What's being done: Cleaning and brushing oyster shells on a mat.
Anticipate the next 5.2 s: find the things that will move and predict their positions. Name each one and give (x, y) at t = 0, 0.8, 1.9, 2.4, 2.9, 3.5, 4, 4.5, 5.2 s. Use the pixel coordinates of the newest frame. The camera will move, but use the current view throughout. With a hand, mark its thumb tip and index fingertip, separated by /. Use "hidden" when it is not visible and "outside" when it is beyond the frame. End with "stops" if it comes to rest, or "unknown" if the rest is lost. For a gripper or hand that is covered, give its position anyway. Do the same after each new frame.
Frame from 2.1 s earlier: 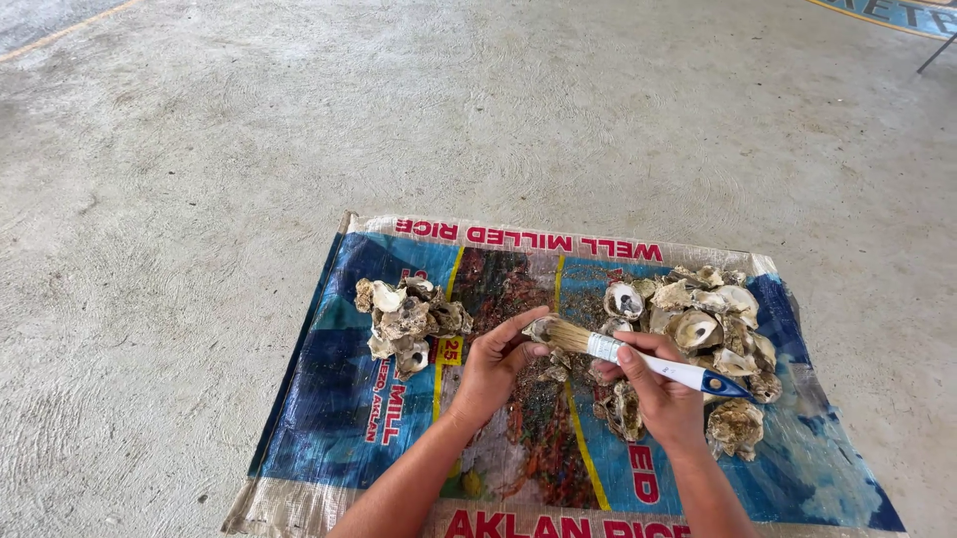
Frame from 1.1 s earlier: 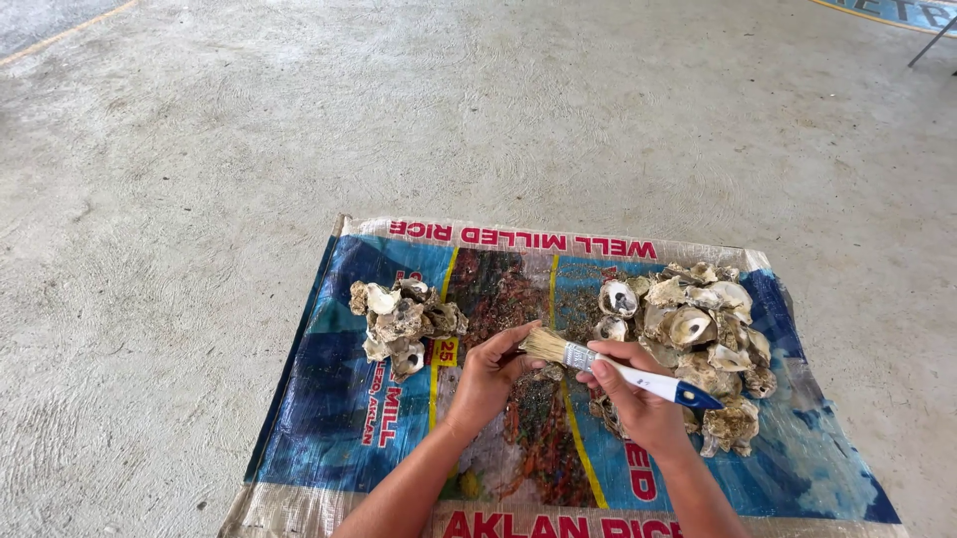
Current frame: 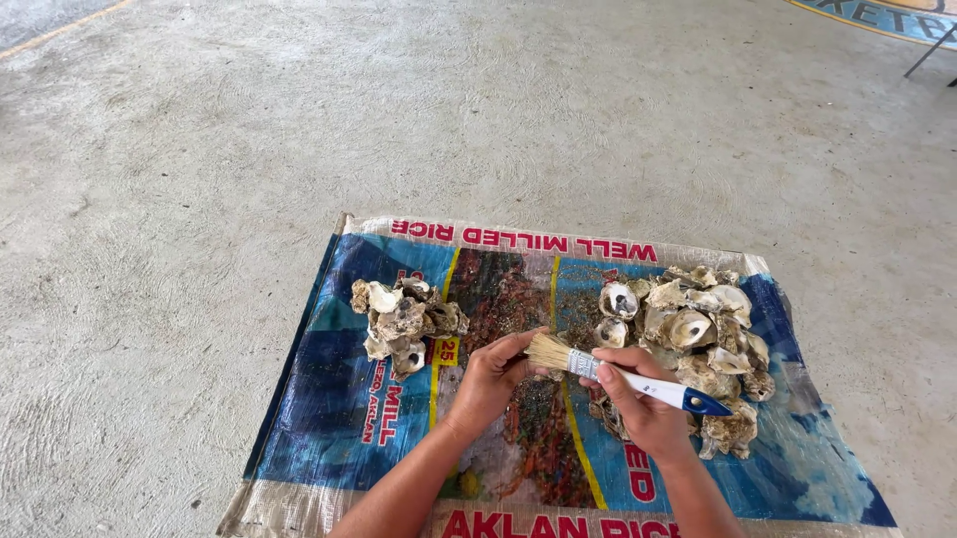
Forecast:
white and blue paintbrush: (625, 378) (630, 382) (647, 377) (629, 382) (639, 387) (655, 382) (644, 381) stops
right hand: (606, 373)/(595, 358) (607, 374)/(598, 365) (623, 365)/(618, 361) (604, 373)/(598, 364) (616, 377)/(609, 372) (630, 367)/(624, 355) (614, 370)/(610, 365) stops

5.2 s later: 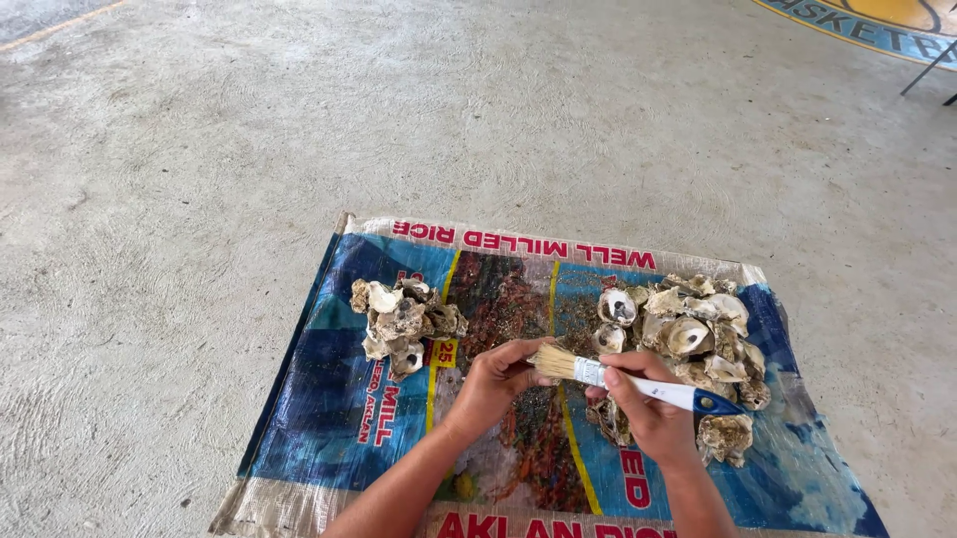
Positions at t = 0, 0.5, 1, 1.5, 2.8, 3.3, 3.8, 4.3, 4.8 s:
white and blue paintbrush: (636, 384) (656, 384) (637, 378) (626, 378) (629, 380) (644, 370) (642, 370) (643, 364) (635, 375)
small grayish oyster shell: (543, 354) (542, 354) (536, 350) (529, 345) (528, 339) (535, 328) stops
left hand: (546, 377)/(553, 339) (531, 367)/(542, 336) (535, 370)/(540, 335) (532, 362)/(536, 326) (519, 347)/(532, 325) (515, 344)/(528, 319) (524, 347)/(532, 322) (519, 343)/(526, 318) (520, 339)/(525, 317)
right hand: (613, 376)/(604, 363) (629, 370)/(624, 359) (612, 368)/(605, 356) (604, 374)/(598, 349) (607, 373)/(601, 353) (618, 357)/(614, 341) (617, 357)/(613, 341) (619, 353)/(614, 337) (610, 362)/(609, 347)

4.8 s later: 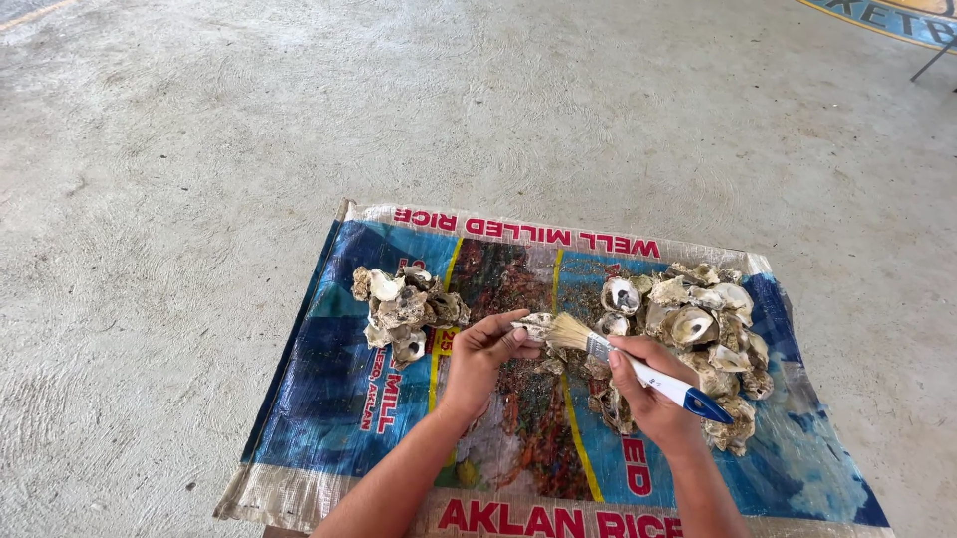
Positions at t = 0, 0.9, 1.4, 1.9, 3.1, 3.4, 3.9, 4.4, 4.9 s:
white and blue paintbrush: (639, 371) (641, 378) (646, 376) (632, 376) (627, 375) (644, 373) (641, 368) (662, 365) (624, 375)
small grayish oyster shell: (534, 327) (534, 339) (533, 334) (531, 334) (534, 339) (536, 342) (539, 341) (531, 335) (542, 347)
left hand: (522, 335)/(527, 312) (526, 348)/(537, 326) (518, 344)/(526, 319) (517, 342)/(525, 319) (520, 351)/(532, 331) (522, 350)/(532, 328) (522, 347)/(531, 326) (527, 349)/(527, 330) (542, 370)/(544, 337)
right hand: (613, 358)/(612, 343) (615, 369)/(607, 354) (617, 363)/(611, 347) (606, 367)/(602, 354) (599, 367)/(598, 353) (616, 363)/(611, 347) (614, 360)/(608, 348) (639, 355)/(632, 338) (598, 372)/(593, 356)

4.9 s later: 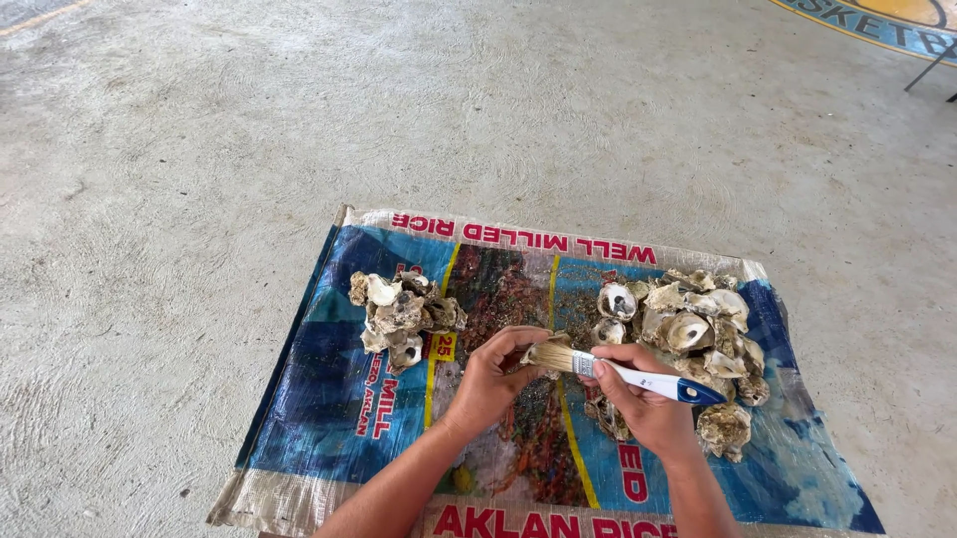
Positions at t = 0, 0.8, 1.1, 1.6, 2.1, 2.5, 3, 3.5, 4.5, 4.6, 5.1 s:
white and blue paintbrush: (625, 375) (647, 373) (628, 374) (625, 378) (649, 362) (691, 350) (788, 343) (701, 334) (651, 365) (619, 383) (674, 363)
small grayish oyster shell: (544, 347) (547, 350) (540, 353) (543, 351) (531, 324) (414, 255) (408, 272) (403, 280) stops
cream oyster shell with dark spot: (685, 332) (685, 332) (685, 332) (685, 332) (685, 332) (685, 332) (685, 332) (685, 332) (619, 335) (590, 351) (557, 329)
left hand: (544, 370)/(546, 336) (547, 372)/(550, 335) (547, 375)/(549, 337) (546, 374)/(549, 337) (537, 352)/(535, 321) (416, 289)/(426, 259) (416, 313)/(424, 280) (454, 305)/(461, 283) (597, 382)/(584, 325) (592, 383)/(574, 321) (553, 345)/(553, 312)
right hand: (600, 372)/(594, 356) (616, 361)/(614, 349) (600, 369)/(596, 356) (597, 373)/(591, 358) (619, 355)/(616, 342) (663, 335)/(665, 323) (768, 327)/(771, 309) (684, 342)/(677, 322) (622, 369)/(615, 350) (592, 373)/(585, 372) (656, 359)/(658, 334)

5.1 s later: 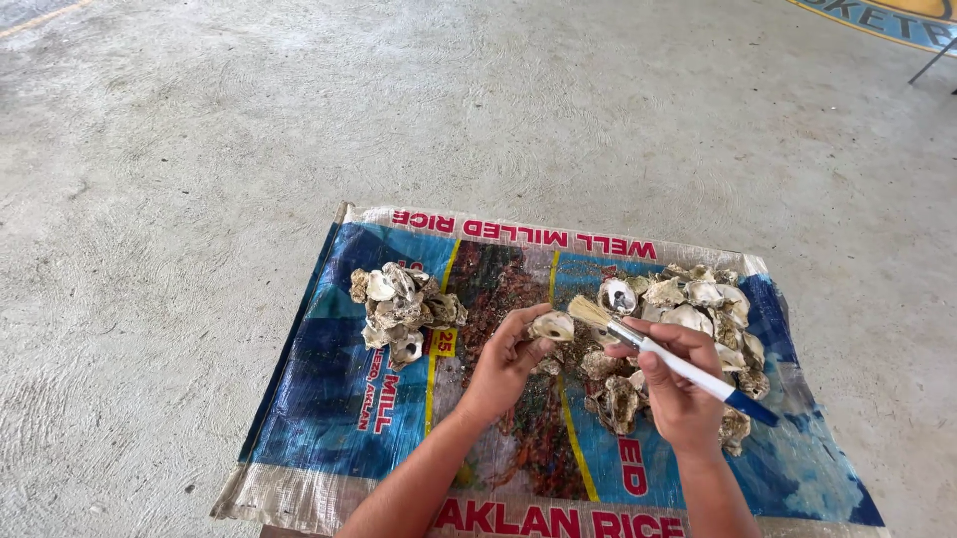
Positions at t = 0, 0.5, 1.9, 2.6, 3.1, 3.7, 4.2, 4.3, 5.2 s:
white and blue paintbrush: (668, 359) (630, 373) (622, 372) (645, 371) (645, 370) (648, 372) (646, 373) (646, 375) (646, 383)
cream oyster shell with dark spot: (552, 326) (554, 334) (549, 332) (551, 338) (557, 342) (560, 346) stops
left hand: (549, 342)/(549, 309) (541, 350)/(561, 312) (543, 343)/(551, 310) (544, 348)/(557, 314) (548, 358)/(567, 323) (550, 361)/(568, 327) (547, 359)/(565, 325) (546, 359)/(566, 324) (560, 365)/(574, 327)
right hand: (650, 355)/(652, 330) (607, 362)/(607, 356) (597, 359)/(601, 353) (622, 363)/(620, 356) (608, 361)/(601, 352) (611, 362)/(606, 352) (608, 362)/(604, 354) (610, 360)/(608, 351) (604, 369)/(600, 361)

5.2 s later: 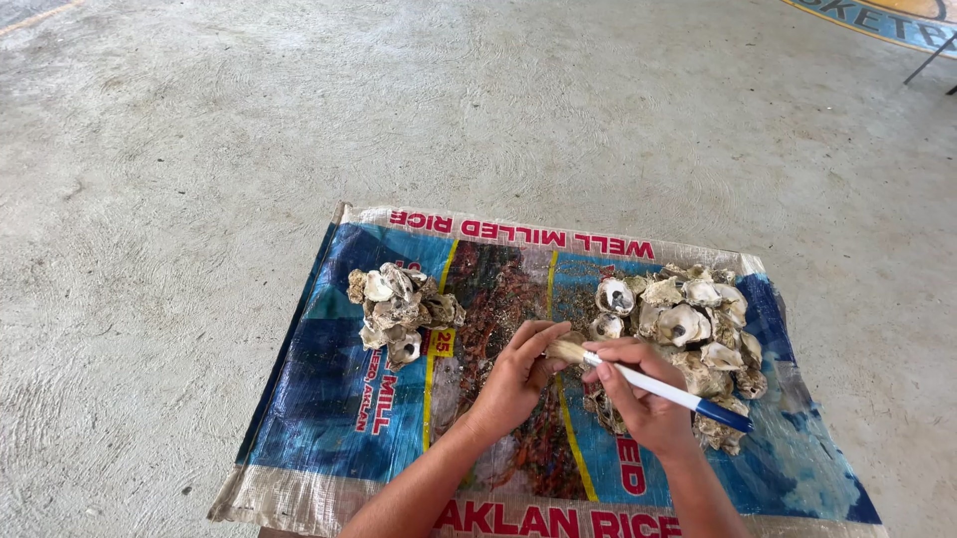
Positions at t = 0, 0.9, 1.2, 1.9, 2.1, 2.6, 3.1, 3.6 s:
white and blue paintbrush: (644, 383) (645, 387) (667, 382) (665, 370) (665, 378) (665, 369) (662, 375) (659, 376)
right hand: (603, 368)/(599, 361) (610, 364)/(610, 361) (627, 364)/(618, 359) (626, 356)/(621, 350) (628, 368)/(620, 360) (629, 360)/(624, 359) (623, 363)/(617, 358) (622, 363)/(614, 359)

